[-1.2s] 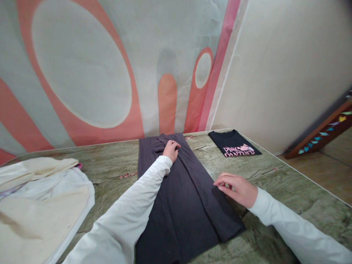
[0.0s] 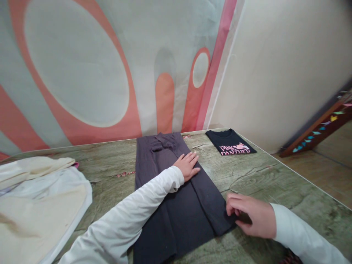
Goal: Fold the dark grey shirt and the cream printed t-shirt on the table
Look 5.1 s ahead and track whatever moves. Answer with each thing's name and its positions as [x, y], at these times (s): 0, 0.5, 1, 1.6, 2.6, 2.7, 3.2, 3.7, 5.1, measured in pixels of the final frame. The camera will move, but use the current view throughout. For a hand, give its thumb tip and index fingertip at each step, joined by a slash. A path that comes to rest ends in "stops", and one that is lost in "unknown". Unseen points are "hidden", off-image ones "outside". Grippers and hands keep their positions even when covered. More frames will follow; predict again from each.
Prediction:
dark grey shirt: [179, 192] [179, 193] [179, 194] [176, 191] [176, 190] [176, 190] [179, 204] [177, 201] [177, 196]
right hand: [244, 223]/[232, 218] [242, 215]/[234, 217] [249, 235]/[238, 234] [209, 215]/[216, 217] [220, 197]/[219, 199] [221, 205]/[219, 202] [222, 217]/[220, 214] [227, 214]/[223, 209] [245, 229]/[235, 223]

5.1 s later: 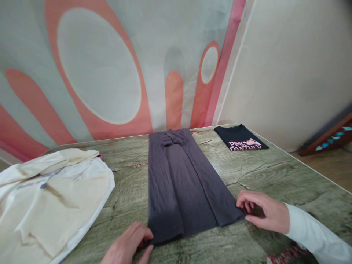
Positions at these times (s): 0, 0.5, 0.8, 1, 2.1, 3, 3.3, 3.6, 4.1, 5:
dark grey shirt: [186, 185] [182, 186] [178, 190] [178, 190] [180, 176] [180, 170] [180, 170] [181, 170] stops
right hand: [250, 216]/[241, 210] [252, 228]/[246, 227] unknown

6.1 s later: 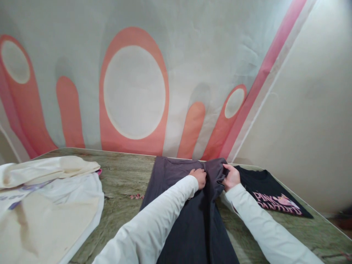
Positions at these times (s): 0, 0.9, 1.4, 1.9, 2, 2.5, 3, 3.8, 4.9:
dark grey shirt: [191, 213] [192, 214] [190, 213] [189, 214] [190, 214] [191, 216] [191, 219] [195, 227] [179, 220]
left hand: [207, 180]/[207, 178] [194, 155]/[198, 162] [195, 172]/[193, 160] [194, 167]/[200, 160] [193, 167]/[198, 160] [187, 172]/[193, 165] [214, 187]/[209, 179] [218, 194]/[209, 179] [182, 198]/[176, 179]
right hand: [222, 165]/[222, 163] [203, 168]/[197, 163] [204, 160]/[202, 155] unknown

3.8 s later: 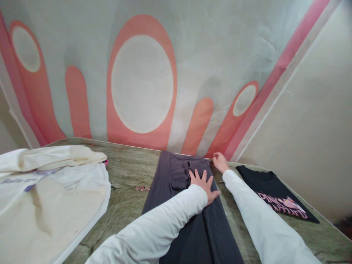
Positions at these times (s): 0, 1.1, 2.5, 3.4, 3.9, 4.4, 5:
dark grey shirt: [197, 221] [182, 214] [181, 221] stops
left hand: [222, 192]/[213, 177] [186, 192]/[180, 174] [182, 189]/[182, 178] [179, 189]/[189, 188] [181, 179]/[189, 176] [190, 170]/[190, 168] [191, 158]/[192, 160]
right hand: [215, 158]/[213, 154] [202, 171]/[202, 162] [187, 167]/[189, 168] [192, 164]/[194, 165] [204, 164]/[204, 161] [205, 165]/[204, 161] [201, 165]/[200, 162]

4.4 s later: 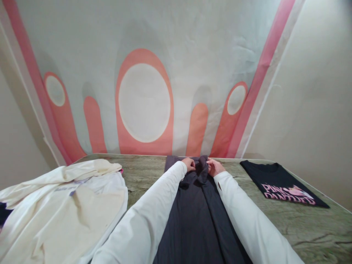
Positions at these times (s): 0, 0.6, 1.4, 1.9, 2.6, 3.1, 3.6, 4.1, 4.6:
dark grey shirt: [194, 213] [192, 214] [193, 214] [193, 213] [195, 219] [195, 217] [193, 211] [193, 211] [194, 205]
left hand: [195, 170]/[195, 168] [194, 159]/[195, 161] [205, 184]/[208, 180] [197, 181]/[202, 179] [187, 178]/[190, 172] [191, 187]/[192, 174] [178, 171]/[178, 165] [170, 164]/[169, 159] [171, 156]/[168, 157]
right hand: [207, 164]/[206, 160] [203, 164]/[202, 161] [202, 164]/[201, 160] [213, 157]/[216, 155] [202, 190]/[203, 186] [200, 188]/[200, 191] [205, 171]/[202, 164] [209, 163]/[211, 158] [212, 158]/[214, 160]

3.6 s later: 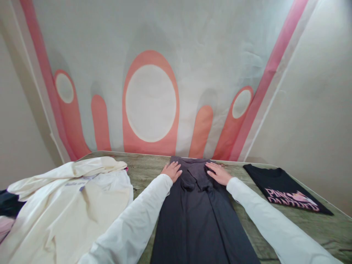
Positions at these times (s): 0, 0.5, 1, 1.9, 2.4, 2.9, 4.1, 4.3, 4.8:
dark grey shirt: [196, 211] [196, 211] [197, 206] [196, 204] [197, 202] [196, 206] [198, 210] [199, 221] [199, 221]
left hand: [182, 171]/[182, 165] [174, 164]/[173, 159] [174, 156]/[172, 157] [171, 157]/[173, 155] [173, 158]/[171, 157] [171, 158]/[171, 155] [178, 161]/[178, 158] [188, 180]/[187, 173] [190, 193]/[194, 182]
right hand: [208, 172]/[205, 166] [213, 164]/[214, 160] [215, 160]/[216, 162] [214, 160]/[212, 159] [211, 159]/[211, 161] [211, 158]/[212, 161] [210, 158]/[210, 157] [205, 171]/[203, 165] [203, 175]/[200, 168]

